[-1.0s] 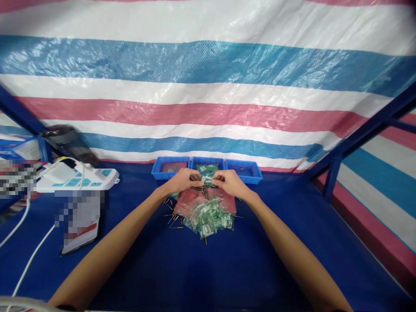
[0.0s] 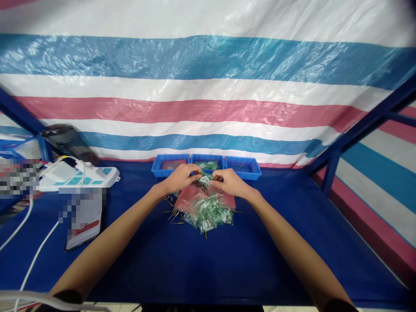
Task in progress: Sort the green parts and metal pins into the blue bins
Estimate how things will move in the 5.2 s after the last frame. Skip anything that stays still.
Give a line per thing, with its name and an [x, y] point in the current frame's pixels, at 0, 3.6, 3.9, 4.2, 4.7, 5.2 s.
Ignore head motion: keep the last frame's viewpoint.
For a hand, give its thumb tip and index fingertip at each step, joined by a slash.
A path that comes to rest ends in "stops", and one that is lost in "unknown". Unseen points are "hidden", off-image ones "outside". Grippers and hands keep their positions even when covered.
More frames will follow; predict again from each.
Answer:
left hand: [202, 176]/[202, 178] [204, 178]/[203, 180] [203, 175]/[202, 178] [202, 171]/[202, 172] [207, 174]/[209, 172] [204, 182]/[200, 186]

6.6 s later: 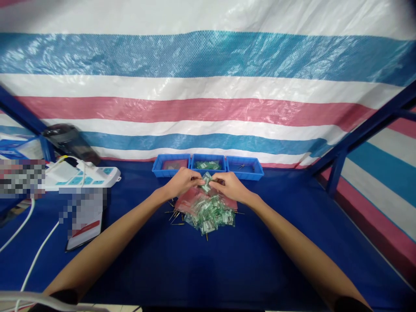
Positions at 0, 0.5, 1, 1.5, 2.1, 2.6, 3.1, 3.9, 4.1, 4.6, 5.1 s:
small green part in clear bag: [207, 182] [205, 180] [205, 182] [208, 163] hidden hidden hidden hidden hidden hidden hidden
left hand: [205, 181]/[197, 187] [204, 182]/[200, 186] [205, 177]/[207, 177] [196, 163]/[197, 163] [202, 181]/[204, 181] [204, 177]/[205, 179] [209, 181]/[208, 181] [205, 174]/[205, 175] [201, 168]/[203, 168] [201, 169]/[207, 169] [206, 177]/[208, 177]
right hand: [210, 183]/[213, 187] [211, 182]/[211, 181] [209, 185]/[213, 189] [216, 162]/[214, 165] [209, 191]/[208, 193] [210, 181]/[208, 183] [217, 173]/[215, 174] [213, 177]/[213, 182] [212, 178]/[215, 185] [215, 182]/[213, 187] [213, 183]/[212, 183]

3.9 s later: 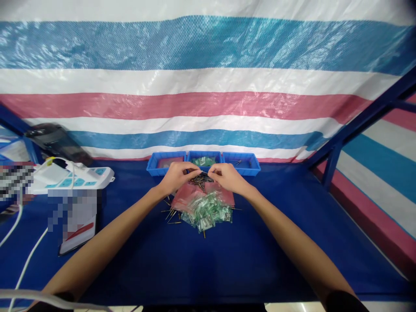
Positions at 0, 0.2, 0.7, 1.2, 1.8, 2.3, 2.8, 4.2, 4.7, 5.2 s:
left hand: [201, 172]/[202, 172] [196, 166]/[199, 166] [197, 167]/[203, 166] [202, 175]/[204, 175] [204, 177]/[204, 179] [198, 170]/[198, 171] [201, 171]/[206, 166] [203, 175]/[203, 165] [204, 173]/[204, 171] [200, 170]/[193, 181]

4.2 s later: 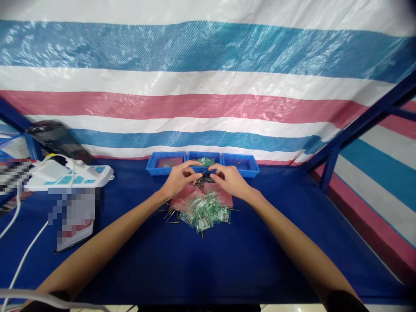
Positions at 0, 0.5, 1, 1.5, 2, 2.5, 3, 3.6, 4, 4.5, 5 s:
left hand: [202, 175]/[203, 166] [203, 174]/[203, 172] [200, 171]/[193, 182] [199, 171]/[198, 178] [200, 171]/[198, 173] [200, 166]/[190, 181] [195, 160]/[196, 180] [202, 171]/[198, 179] [202, 173]/[197, 182] [202, 177]/[202, 177] [204, 173]/[202, 179]
right hand: [212, 175]/[207, 173] [210, 177]/[209, 181] [212, 176]/[211, 181] [213, 175]/[212, 180] [213, 174]/[212, 179] [213, 175]/[212, 180] [213, 174]/[212, 180] [213, 174]/[213, 179] [213, 174]/[214, 179] [214, 175]/[213, 180] [212, 172]/[212, 177]

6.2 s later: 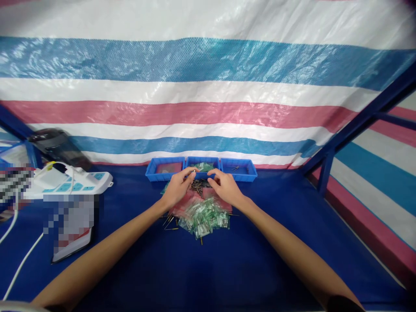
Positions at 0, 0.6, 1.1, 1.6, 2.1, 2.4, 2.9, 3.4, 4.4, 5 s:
left hand: [196, 173]/[200, 172] [198, 176]/[201, 172] [201, 179]/[201, 174] [198, 175]/[196, 177] [200, 178]/[203, 174] [202, 181]/[203, 175] [199, 176]/[201, 174] [187, 202]/[191, 182] [174, 198]/[177, 185] [167, 191]/[171, 185]
right hand: [209, 179]/[206, 176] [208, 181]/[204, 178] [203, 185]/[203, 189] [207, 182]/[209, 190] [209, 181]/[205, 180] [204, 189]/[207, 194] [216, 178]/[214, 184] [221, 193]/[221, 178] [214, 215]/[217, 189] [215, 208]/[214, 188]

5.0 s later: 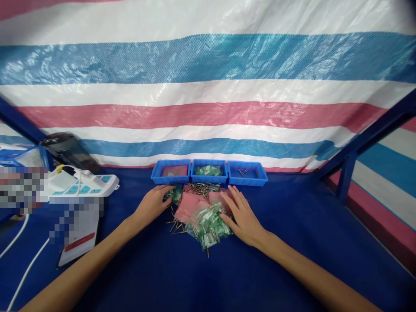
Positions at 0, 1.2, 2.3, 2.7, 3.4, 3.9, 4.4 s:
small green part in clear bag: [174, 195] [214, 171] [212, 181] [210, 181] [211, 180] [211, 182] [207, 188]
left hand: [172, 196]/[176, 189] [215, 173]/[214, 166] [211, 183]/[209, 186] [209, 182]/[206, 184] [206, 183]/[205, 184] [209, 180]/[209, 179] [208, 187]/[203, 188]
right hand: [222, 215]/[221, 193] [217, 176]/[226, 182] [216, 187]/[218, 190] [214, 183]/[217, 184] [213, 184]/[214, 181] [215, 185]/[216, 189] [212, 185]/[215, 189]

